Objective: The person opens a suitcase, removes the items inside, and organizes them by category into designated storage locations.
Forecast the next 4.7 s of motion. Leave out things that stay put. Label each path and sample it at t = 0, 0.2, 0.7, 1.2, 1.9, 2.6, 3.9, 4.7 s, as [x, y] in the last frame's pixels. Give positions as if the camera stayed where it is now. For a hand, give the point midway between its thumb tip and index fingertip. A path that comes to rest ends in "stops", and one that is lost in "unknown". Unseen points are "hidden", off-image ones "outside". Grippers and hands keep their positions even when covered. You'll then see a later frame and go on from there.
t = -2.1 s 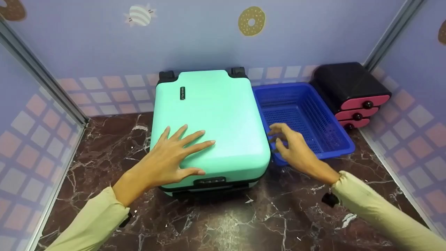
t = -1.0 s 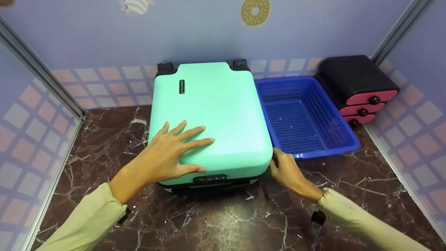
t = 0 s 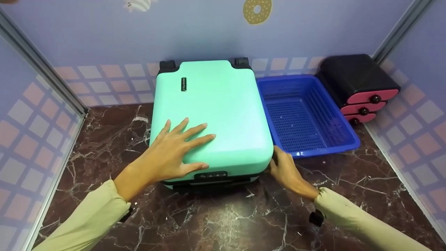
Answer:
left hand: [209, 148] [209, 148] [211, 147] [213, 146] [212, 147] [226, 189] [234, 183] [232, 189]
right hand: [265, 151] [265, 150] [268, 161] [257, 184] [231, 188] [247, 128] [236, 110] [236, 114]

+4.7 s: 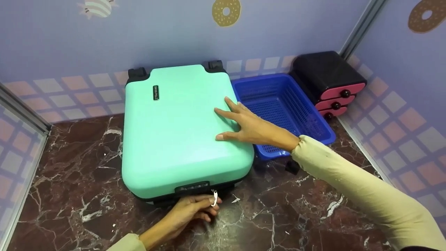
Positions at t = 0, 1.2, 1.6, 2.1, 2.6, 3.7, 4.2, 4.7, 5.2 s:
mint green hard-shell suitcase: [186, 132] [186, 132] [186, 132] [186, 133] [186, 133] [185, 133] [185, 133] [180, 138] [168, 150]
left hand: [216, 198] [191, 206] [177, 208] [149, 212] [127, 206] [142, 84] [142, 81] [131, 88] [98, 119]

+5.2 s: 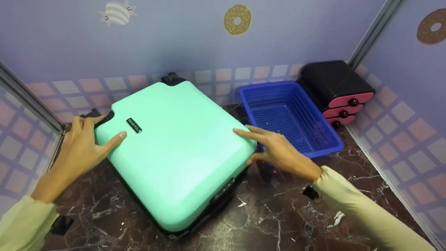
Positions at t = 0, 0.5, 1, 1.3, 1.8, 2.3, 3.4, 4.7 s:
mint green hard-shell suitcase: [178, 152] [173, 148] [173, 142] [172, 139] [175, 134] [179, 127] [186, 121] [188, 121]
left hand: [113, 120] [105, 139] [111, 140] [113, 144] [121, 140] [130, 138] [169, 129] [187, 123]
right hand: [238, 144] [215, 178] [212, 169] [220, 153] [229, 140] [222, 134] [247, 132] [248, 155]

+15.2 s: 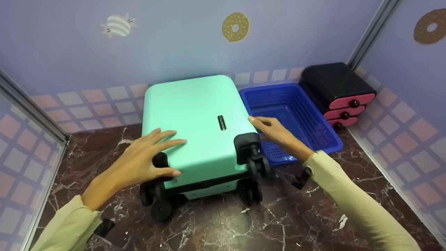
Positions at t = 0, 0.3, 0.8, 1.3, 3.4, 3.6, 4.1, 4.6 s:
left hand: [180, 153] [180, 143] [157, 117] [154, 116] [155, 116] [148, 120] stops
right hand: [247, 117] [258, 147] [260, 166] [261, 168] [212, 197] [204, 198] [175, 202] [157, 204]

